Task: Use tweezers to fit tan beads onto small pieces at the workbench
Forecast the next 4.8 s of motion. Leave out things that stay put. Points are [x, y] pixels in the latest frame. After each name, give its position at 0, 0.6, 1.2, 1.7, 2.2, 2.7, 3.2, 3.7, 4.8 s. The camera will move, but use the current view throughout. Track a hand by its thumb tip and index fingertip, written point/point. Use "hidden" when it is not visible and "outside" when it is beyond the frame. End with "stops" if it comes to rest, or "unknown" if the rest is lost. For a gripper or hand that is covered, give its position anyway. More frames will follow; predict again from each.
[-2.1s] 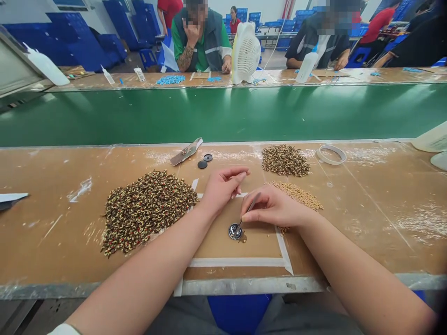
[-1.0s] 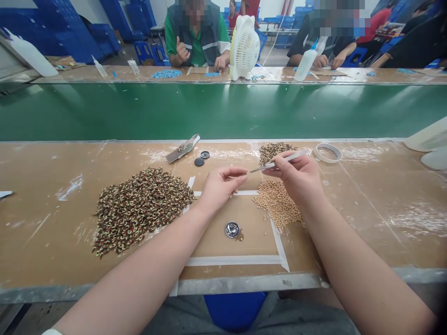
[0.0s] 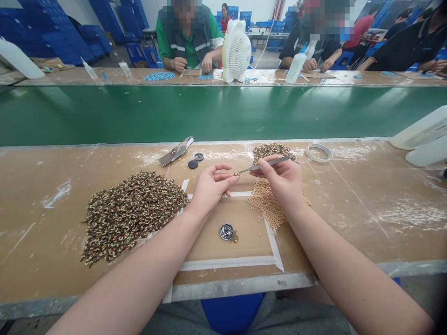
metal tweezers: [265, 164] [263, 165] [263, 165] [256, 175] [251, 178] [252, 182] [271, 174] [270, 170] [268, 165]
small dark and gold piece: [236, 174] [234, 172] [233, 171] hidden hidden hidden [242, 184] hidden [238, 174]
left hand: [240, 177]/[231, 170] [238, 176]/[222, 173] [238, 174]/[221, 174] [234, 184]/[236, 176] [230, 183]/[230, 184] [232, 176]/[232, 171] [243, 177]/[239, 191] [234, 170]/[236, 181] [238, 173]/[240, 182]
right hand: [259, 161]/[259, 164] [257, 162]/[255, 165] [258, 161]/[257, 164] [254, 168]/[256, 177] [246, 185]/[250, 191] [244, 188]/[253, 195] [257, 177]/[255, 184] [257, 171]/[251, 165] [260, 164]/[251, 167]

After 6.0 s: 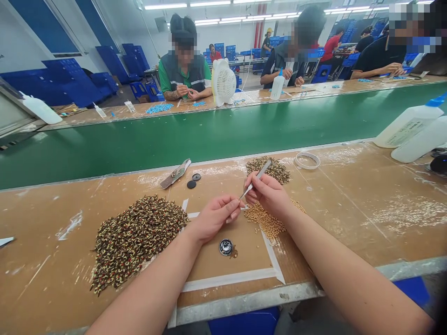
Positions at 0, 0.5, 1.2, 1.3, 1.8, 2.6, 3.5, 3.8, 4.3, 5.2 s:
metal tweezers: [256, 180] [258, 180] [258, 180] [258, 180] [255, 180] [258, 181] [231, 225] [230, 225] [229, 226] [239, 206]
small dark and gold piece: [239, 201] [240, 201] [240, 201] [240, 201] [241, 202] [240, 202] [223, 197] [223, 197] [223, 197] hidden
left hand: [239, 200]/[244, 209] [240, 199]/[246, 206] [241, 200]/[247, 207] [242, 201]/[247, 208] [242, 200]/[246, 209] [242, 199]/[246, 213] [185, 220]/[187, 221] [184, 219]/[183, 219] [192, 204]/[190, 209] [226, 189]/[224, 191]
right hand: [253, 177]/[248, 187] [254, 180]/[249, 189] [253, 179]/[249, 189] [252, 179]/[249, 189] [251, 179]/[248, 188] [252, 181]/[250, 190] [226, 236]/[229, 244] [224, 235]/[228, 243] [223, 238]/[233, 246] [233, 208]/[235, 218]

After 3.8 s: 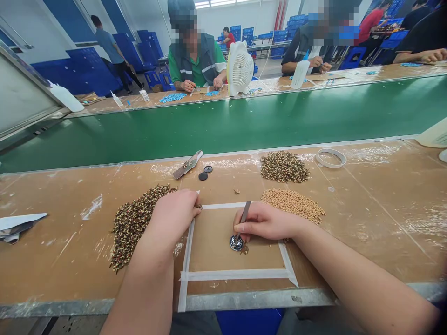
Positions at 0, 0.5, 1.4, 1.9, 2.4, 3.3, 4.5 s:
metal tweezers: [242, 221] [242, 222] [254, 202] [278, 170] [271, 172] [274, 172] [270, 173]
small dark and gold piece: hidden hidden [237, 183] [248, 191] [247, 191] [247, 191] [243, 189]
left hand: [195, 210]/[195, 210] [204, 196]/[201, 201] [239, 184]/[237, 185] [248, 191]/[245, 190] [249, 195]/[249, 192] [248, 193]/[244, 193] [246, 192]/[244, 189]
right hand: [237, 230]/[240, 239] [236, 233]/[245, 242] [248, 204]/[249, 214] [275, 165]/[271, 170] [265, 171]/[262, 177] [267, 171]/[263, 177] [265, 170]/[259, 177]

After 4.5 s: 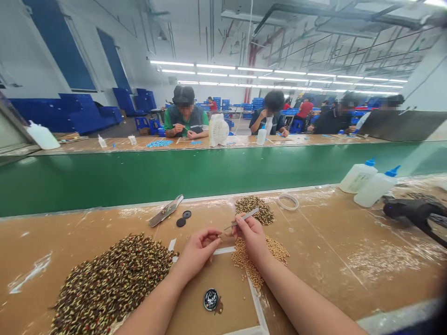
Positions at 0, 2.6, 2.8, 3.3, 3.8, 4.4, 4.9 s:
right hand: [237, 217]/[233, 223] [237, 214]/[232, 221] [238, 216]/[234, 223] [235, 219]/[232, 227] [234, 221]/[232, 228] [232, 222]/[230, 230] [232, 224]/[228, 232]

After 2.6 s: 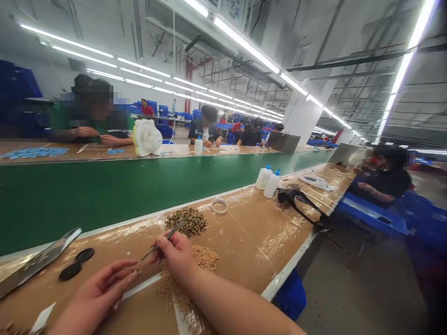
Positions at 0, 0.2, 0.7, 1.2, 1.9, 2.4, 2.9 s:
metal tweezers: [161, 243] [167, 239] [163, 246] [159, 249] [161, 247] [160, 249] [171, 239]
small dark and gold piece: hidden [144, 269] [139, 271] [142, 271] [138, 270] [135, 268] [129, 278]
right hand: [159, 236]/[156, 245] [160, 238]/[158, 247] [157, 243]/[155, 253] [156, 245]/[154, 255] [153, 248]/[152, 259] [151, 251]/[149, 262] [165, 239]/[161, 239]

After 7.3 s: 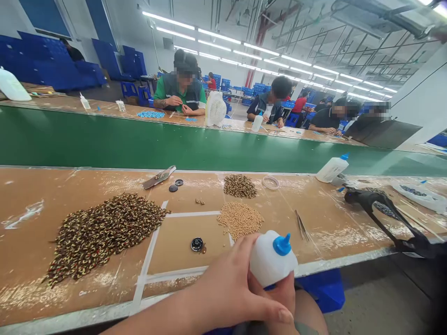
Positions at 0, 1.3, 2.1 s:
white glue bottle with blue nozzle: [273, 260] [245, 257] [244, 254]
left hand: [288, 320]/[268, 240] [185, 184]/[198, 194] [186, 184]/[198, 194]
right hand: [254, 273]/[269, 251] [258, 268]/[241, 240] [256, 266]/[239, 238]

